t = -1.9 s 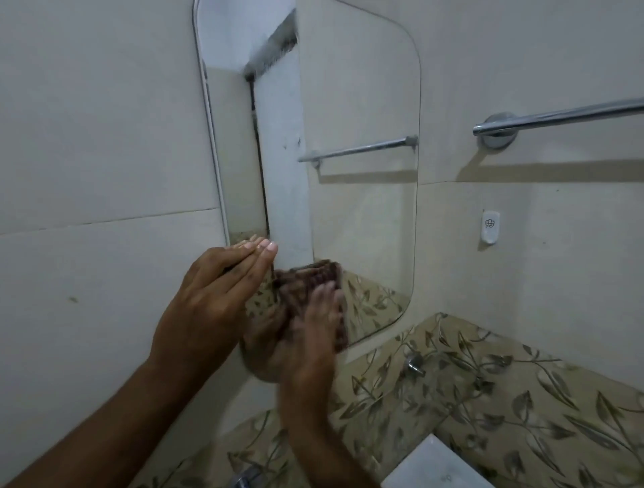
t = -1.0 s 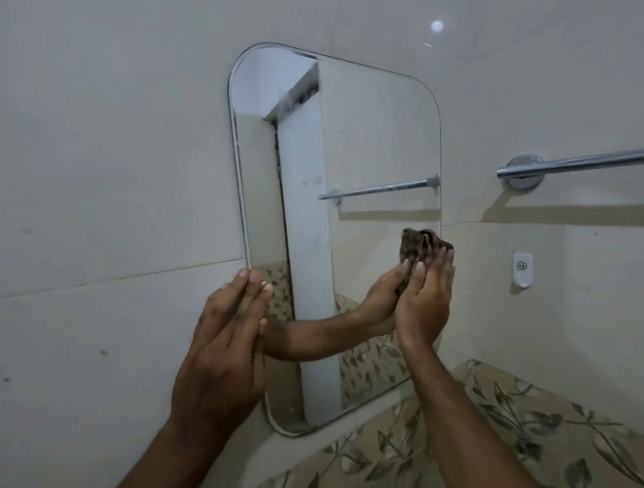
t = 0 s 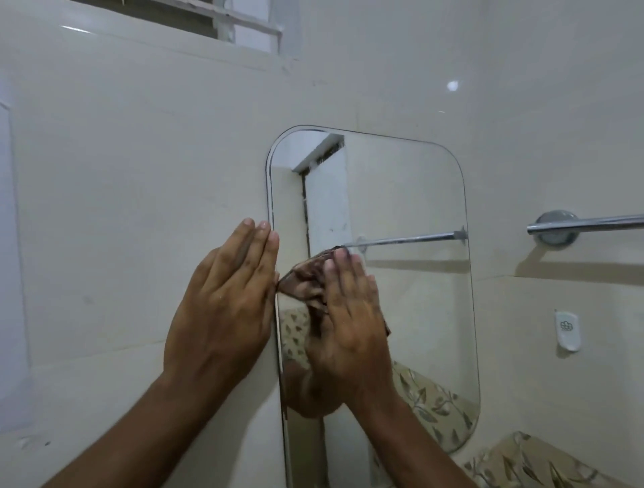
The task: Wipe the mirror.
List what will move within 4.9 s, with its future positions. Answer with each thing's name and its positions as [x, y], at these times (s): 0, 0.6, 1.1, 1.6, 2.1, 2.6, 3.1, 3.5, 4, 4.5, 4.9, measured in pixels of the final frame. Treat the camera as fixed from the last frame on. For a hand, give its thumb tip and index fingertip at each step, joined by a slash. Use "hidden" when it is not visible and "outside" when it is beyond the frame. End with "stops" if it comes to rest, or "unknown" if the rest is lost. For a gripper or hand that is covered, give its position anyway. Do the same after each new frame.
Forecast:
dark brown checked rag: [320, 280] [423, 230] [287, 199] [432, 165] [308, 146] [333, 218] [463, 251] [342, 258] [309, 296] [458, 273] [367, 296]
left hand: [268, 281]/[269, 234] [269, 277]/[269, 233] [249, 239]/[258, 213] [262, 227]/[274, 190] [264, 218]/[272, 190] [271, 265]/[272, 245] [269, 266]/[270, 247] [268, 267]/[272, 250] [270, 318]/[276, 293] [272, 320]/[266, 292] [277, 317]/[274, 293]
right hand: [319, 308]/[334, 264] [420, 242]/[446, 221] [287, 221]/[299, 178] [436, 170]/[450, 152] [301, 162]/[318, 120] [333, 242]/[346, 197] [463, 259]/[478, 242] [327, 274]/[357, 240] [305, 327]/[320, 283] [456, 289]/[478, 269] [351, 319]/[380, 287]

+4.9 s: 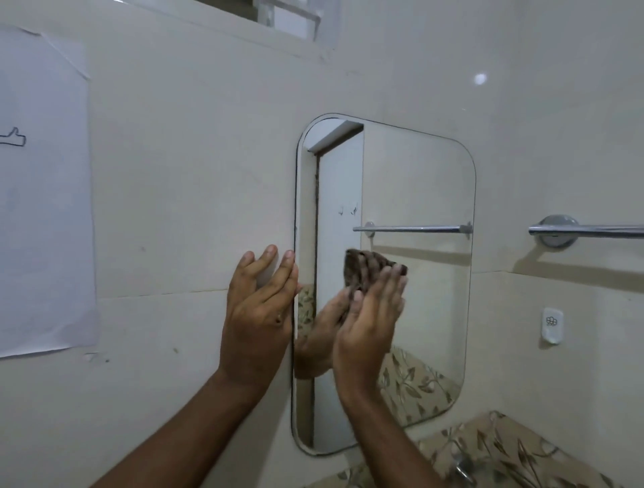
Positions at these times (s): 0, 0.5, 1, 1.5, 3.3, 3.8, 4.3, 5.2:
dark brown checked rag: [376, 276] [325, 310] [456, 301] [395, 323] [370, 381] [350, 346] [329, 311] [452, 254]
left hand: [295, 285]/[294, 264] [292, 335]/[296, 307] [293, 344]/[293, 315] [300, 339]/[296, 315] [297, 390]/[296, 365] unknown
right hand: [359, 295]/[389, 269] [312, 335]/[332, 301] [450, 313]/[476, 297] [377, 343]/[408, 323] [355, 401]/[389, 383] unknown

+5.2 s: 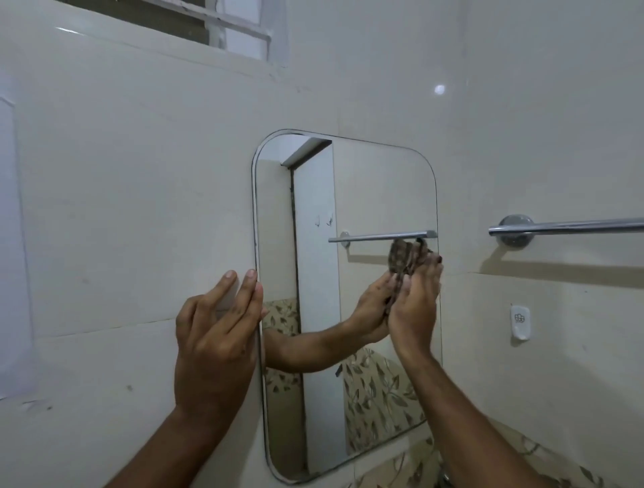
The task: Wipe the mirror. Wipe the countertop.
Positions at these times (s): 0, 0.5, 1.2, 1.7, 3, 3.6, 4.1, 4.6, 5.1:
dark brown checked rag: [417, 260] [282, 280] [363, 226] [420, 194] [421, 158] [328, 286] [317, 386] outside outside
left hand: [248, 314]/[253, 283] [251, 323]/[259, 294] [256, 232]/[254, 210] [258, 234]/[252, 205] [248, 182]/[250, 160] [251, 198]/[254, 166] [242, 443]/[259, 403] outside outside
right hand: [409, 275]/[429, 251] [270, 310]/[287, 265] [359, 244]/[377, 212] [419, 210]/[438, 190] [417, 172]/[427, 153] [326, 307]/[335, 273] [326, 415]/[311, 383] outside/[335, 457] outside

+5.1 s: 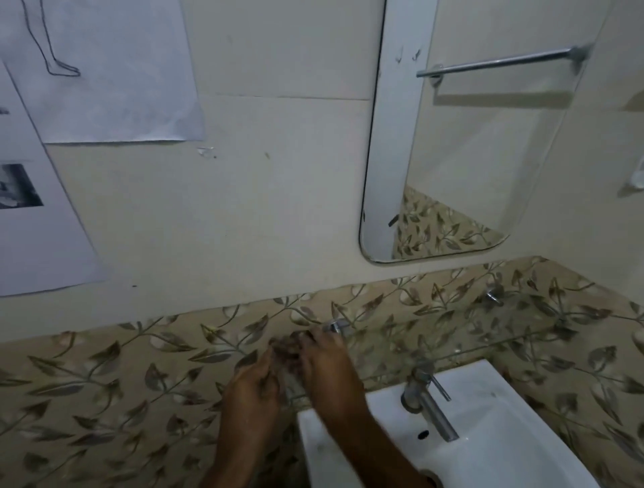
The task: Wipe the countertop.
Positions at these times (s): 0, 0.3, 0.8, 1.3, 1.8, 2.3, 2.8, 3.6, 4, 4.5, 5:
dark brown checked rag: [292, 352] [289, 356] [332, 339] [381, 328] [287, 353] [352, 347] [392, 324] [457, 312] [421, 323] [430, 322] [510, 304]
left hand: [271, 371]/[274, 344] [269, 373]/[273, 342] [286, 366]/[286, 334] [270, 366]/[274, 333] [260, 369]/[261, 340] [305, 359]/[311, 341] [326, 345]/[334, 351] [359, 331]/[365, 333] [353, 334]/[368, 337] [383, 336]/[394, 341] [408, 329]/[419, 334]
right hand: [305, 361]/[299, 339] [284, 359]/[285, 346] [337, 353]/[335, 334] [362, 340]/[385, 319] [277, 379]/[274, 359] [346, 361]/[347, 336] [383, 332]/[387, 322] [451, 315]/[453, 307] [409, 333]/[411, 314] [432, 334]/[426, 317] [501, 312]/[504, 297]

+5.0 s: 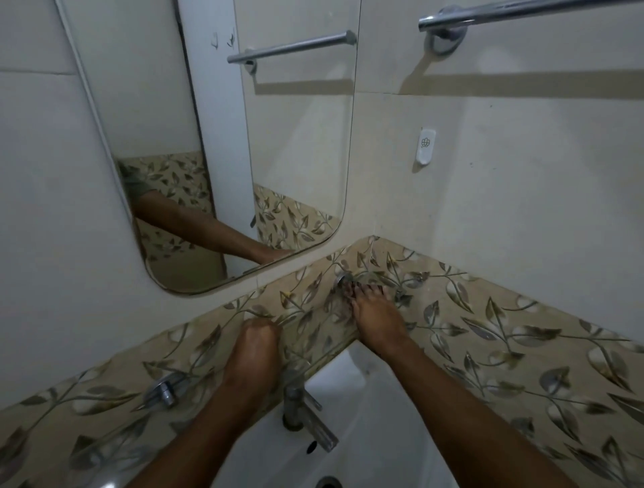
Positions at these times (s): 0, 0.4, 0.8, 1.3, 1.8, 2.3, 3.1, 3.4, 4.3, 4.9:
dark brown checked rag: [360, 288] [380, 278] [348, 309] [209, 385] [101, 453] [209, 432] outside [148, 474] [253, 414] [268, 384]
left hand: [267, 350]/[280, 351] [272, 342]/[284, 345] [270, 345]/[274, 357] [171, 416]/[187, 414] outside outside outside outside [156, 436]/[152, 453] [216, 392]/[224, 387]
right hand: [354, 299]/[355, 282] [372, 288]/[379, 271] [338, 320]/[344, 301] [187, 436]/[189, 421] outside [186, 476]/[199, 432] [140, 448]/[105, 457] [121, 469]/[141, 476] [244, 417]/[267, 426] [281, 412]/[282, 401]

